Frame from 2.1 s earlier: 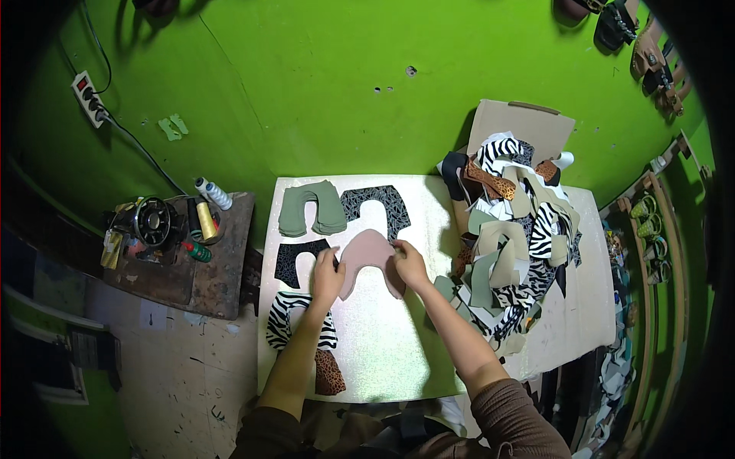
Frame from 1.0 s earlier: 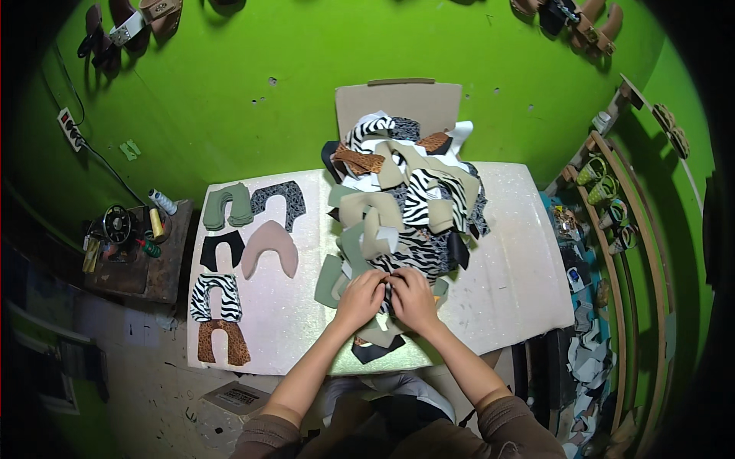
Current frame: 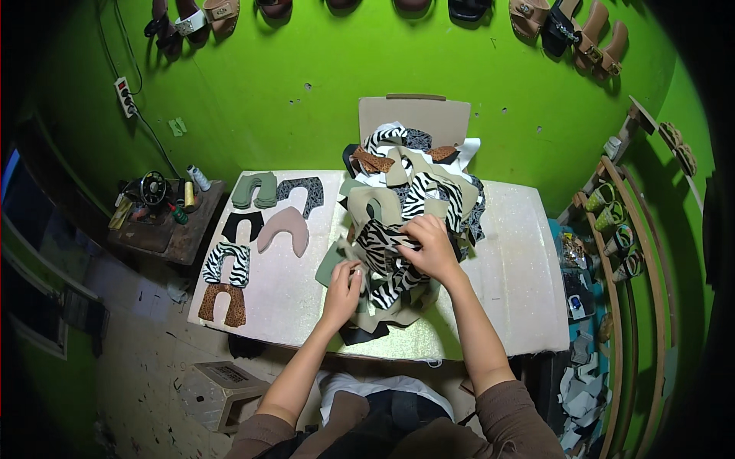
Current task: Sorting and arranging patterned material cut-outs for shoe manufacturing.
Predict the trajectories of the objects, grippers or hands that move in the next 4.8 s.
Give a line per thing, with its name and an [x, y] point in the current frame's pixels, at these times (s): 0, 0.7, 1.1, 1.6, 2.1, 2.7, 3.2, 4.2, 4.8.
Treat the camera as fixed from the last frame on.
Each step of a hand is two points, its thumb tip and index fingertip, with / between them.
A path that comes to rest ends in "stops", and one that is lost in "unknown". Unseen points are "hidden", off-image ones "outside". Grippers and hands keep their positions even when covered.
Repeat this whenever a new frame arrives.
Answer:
zebra-print cut-out: [387, 258] [371, 258] [372, 262] [314, 254] [241, 259] [235, 251] stops
left hand: [359, 271]/[358, 260] [367, 271]/[369, 259] [358, 274]/[360, 264] [300, 268]/[303, 261] [234, 269]/[237, 266] [225, 255]/[224, 250] [237, 268]/[222, 248] [240, 274]/[235, 254] [271, 279]/[275, 269]
right hand: [401, 248]/[404, 233] [386, 262]/[385, 243] [387, 265]/[387, 249] [337, 266]/[335, 254] [266, 266]/[263, 265] [261, 265]/[268, 254] [251, 265]/[269, 253] [243, 274]/[250, 256] [299, 296]/[295, 292]

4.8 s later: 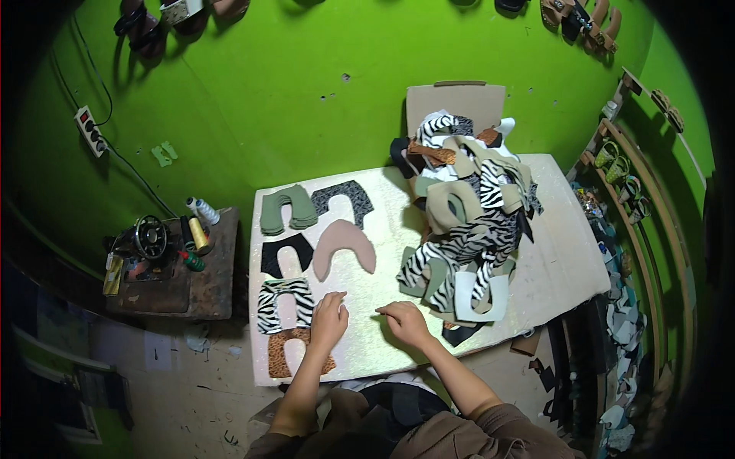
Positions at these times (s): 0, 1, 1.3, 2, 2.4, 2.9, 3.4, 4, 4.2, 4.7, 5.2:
zebra-print cut-out: hidden hidden [457, 251] [479, 238] [488, 238] [486, 244] [478, 246] [466, 255] [447, 257] [327, 282] [288, 286]
left hand: [344, 308]/[345, 295] [453, 295]/[432, 282] [451, 281]/[442, 270] [462, 251]/[458, 235] [488, 250]/[482, 244] [489, 255]/[480, 247] [459, 240]/[466, 246] [462, 263]/[461, 259] [432, 266]/[434, 262] [311, 300]/[315, 296] [269, 310]/[266, 308]
right hand: [387, 317]/[379, 313] [479, 279]/[474, 272] [486, 256]/[482, 243] [502, 234]/[500, 218] [499, 242]/[500, 223] [500, 250]/[503, 235] [503, 257]/[501, 252] [476, 252]/[472, 237] [461, 259]/[456, 251] [361, 291]/[356, 285] [317, 296]/[316, 279]

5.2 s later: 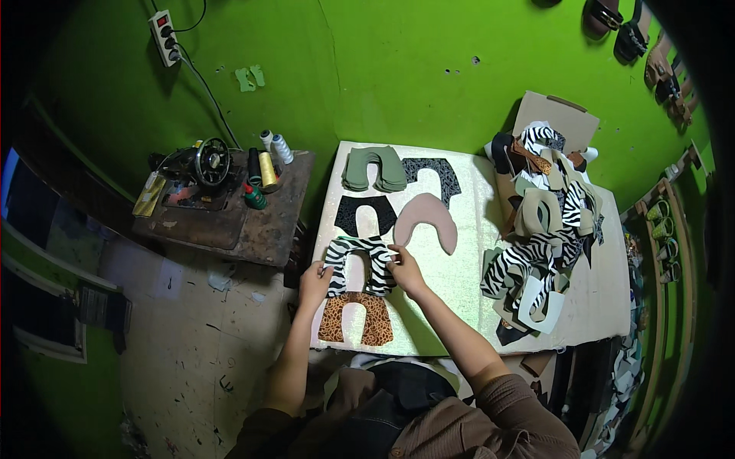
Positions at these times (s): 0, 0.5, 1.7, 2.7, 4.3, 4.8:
left hand: [331, 267]/[326, 265] [334, 263]/[326, 256] [353, 268]/[344, 233] [353, 256]/[352, 245] [433, 286]/[434, 275] [518, 238]/[510, 219]
right hand: [388, 265]/[389, 246] [388, 270]/[394, 252] [370, 265]/[381, 237] [365, 258]/[369, 250] [450, 300]/[445, 293] [561, 269]/[558, 261]

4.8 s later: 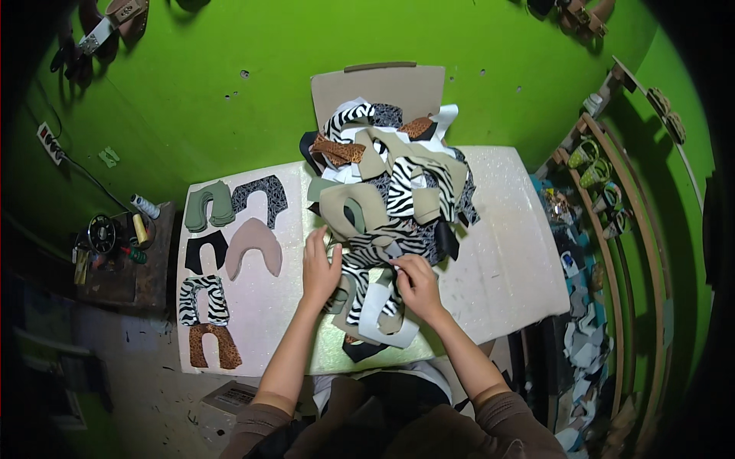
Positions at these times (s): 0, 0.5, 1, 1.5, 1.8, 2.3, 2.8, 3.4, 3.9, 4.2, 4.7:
bunch of mixed patterned cut-outs: [388, 193] [391, 188] [393, 190] [402, 184] [415, 225] [392, 270] [398, 274] [401, 286] stops
bundle of white, leopard and grey cut-outs: hidden hidden hidden hidden hidden [410, 252] [410, 252] [410, 252] [416, 249] [423, 258] [495, 227]
left hand: [338, 246]/[325, 227] [341, 182]/[308, 171] [352, 198]/[335, 186] [366, 212]/[354, 198] [394, 261]/[378, 246] [333, 279]/[318, 279] [383, 319]/[354, 286] [409, 337]/[407, 309] [416, 331]/[415, 308] [393, 334]/[382, 313] [416, 313]/[399, 293]
right hand: [403, 272]/[395, 263] [435, 179]/[446, 154] [421, 189]/[435, 165] [442, 199]/[452, 161] [460, 227]/[457, 194] [437, 285]/[429, 260] [481, 271]/[488, 231] [460, 279]/[466, 273] [415, 290]/[411, 264] [451, 273]/[445, 240] [507, 256]/[511, 221]

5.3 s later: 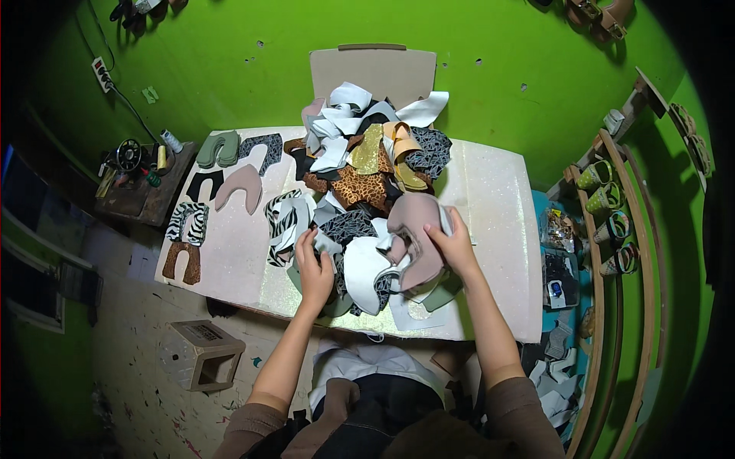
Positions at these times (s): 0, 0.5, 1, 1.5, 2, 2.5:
stack of pink cut-outs: [418, 229] [365, 218] [351, 215] [300, 195] [240, 205] [228, 210]
left hand: [325, 254]/[314, 232] [338, 226]/[336, 219] [334, 222]/[329, 206] [268, 192]/[314, 205] [221, 203]/[248, 208] [214, 205]/[235, 215]
right hand: [423, 228]/[430, 213] [377, 206]/[373, 202] [368, 202]/[368, 191] [318, 179]/[316, 167] [238, 235]/[236, 230] [229, 218]/[231, 217]

